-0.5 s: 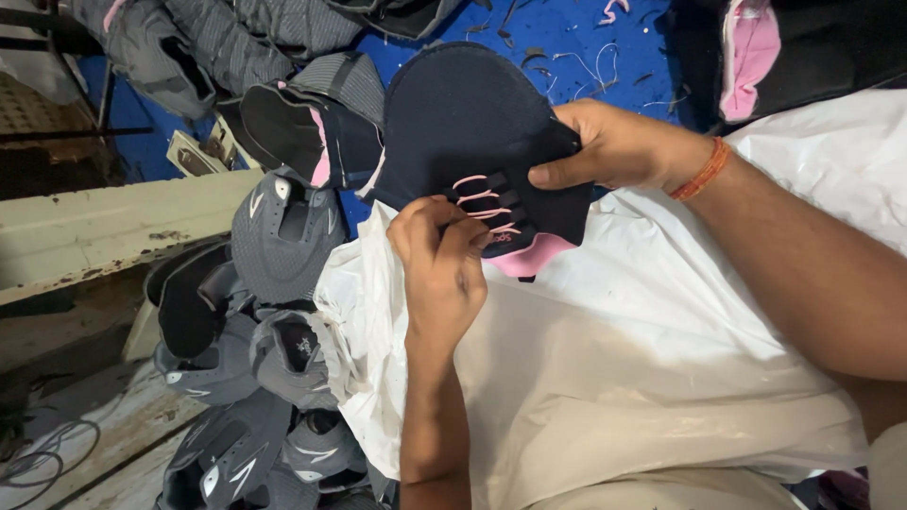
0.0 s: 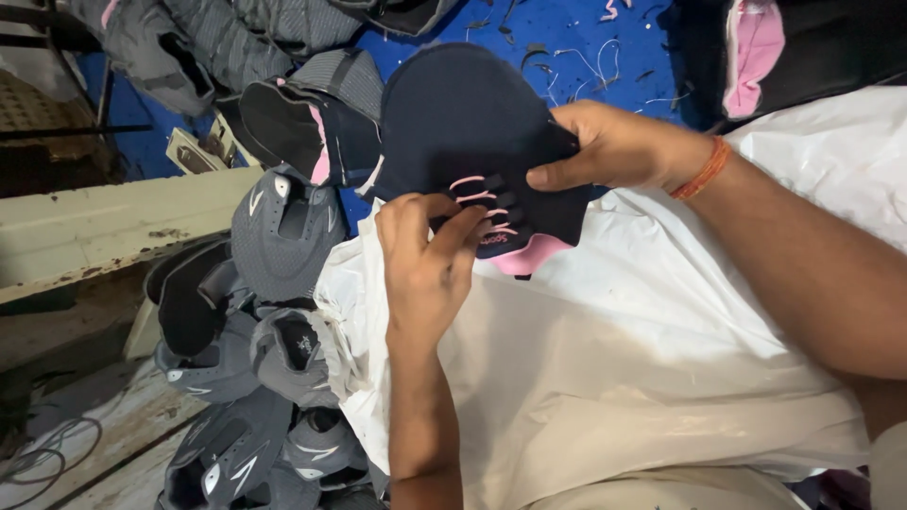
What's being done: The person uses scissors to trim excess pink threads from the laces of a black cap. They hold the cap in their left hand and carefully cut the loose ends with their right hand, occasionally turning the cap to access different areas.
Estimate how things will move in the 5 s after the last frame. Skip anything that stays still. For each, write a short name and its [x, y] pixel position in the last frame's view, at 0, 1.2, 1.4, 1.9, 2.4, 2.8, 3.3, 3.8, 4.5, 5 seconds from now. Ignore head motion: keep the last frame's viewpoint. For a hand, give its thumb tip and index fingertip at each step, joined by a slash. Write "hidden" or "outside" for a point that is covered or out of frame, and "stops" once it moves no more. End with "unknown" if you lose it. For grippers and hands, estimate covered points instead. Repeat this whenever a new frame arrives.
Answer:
navy shoe upper with pink laces: [479, 156] [485, 176] [490, 184] [486, 182] [501, 182] [491, 178] [504, 170] [511, 182] [505, 185] [513, 194]
left hand: [479, 230]/[476, 211] [446, 192]/[448, 188] [476, 200]/[468, 194] [458, 216]/[449, 206] [466, 206]/[458, 198] [482, 248]/[479, 232] [484, 229]/[467, 218] [509, 257]/[495, 244] [466, 263]/[465, 218] [511, 289]/[492, 197]
right hand: [532, 185]/[511, 165] [534, 201]/[518, 181] [537, 208]/[520, 187] [539, 209]/[521, 194] [541, 213]/[528, 197] [549, 206]/[527, 191] [551, 201]/[525, 185] [557, 206]/[534, 197] [570, 199]/[536, 181] [570, 198]/[544, 189]

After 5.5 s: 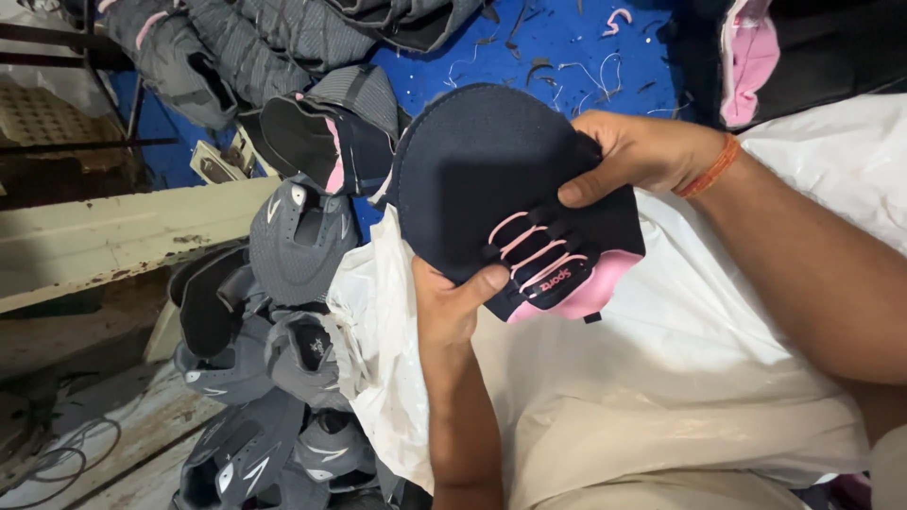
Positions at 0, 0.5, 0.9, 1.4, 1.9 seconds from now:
navy shoe upper with pink laces: [510, 198] [451, 196] [464, 158] [465, 115] [463, 137]
small dark thread scissors: [572, 139] [562, 135] [581, 128] [583, 118] hidden
left hand: [504, 271]/[489, 214] [424, 253]/[415, 219] [435, 228]/[363, 213] [478, 225]/[454, 212] [453, 216]/[446, 210]
right hand: [569, 206]/[540, 194] [549, 168]/[534, 169] [542, 190]/[532, 162] [530, 167]/[536, 144] [531, 204]/[515, 172]

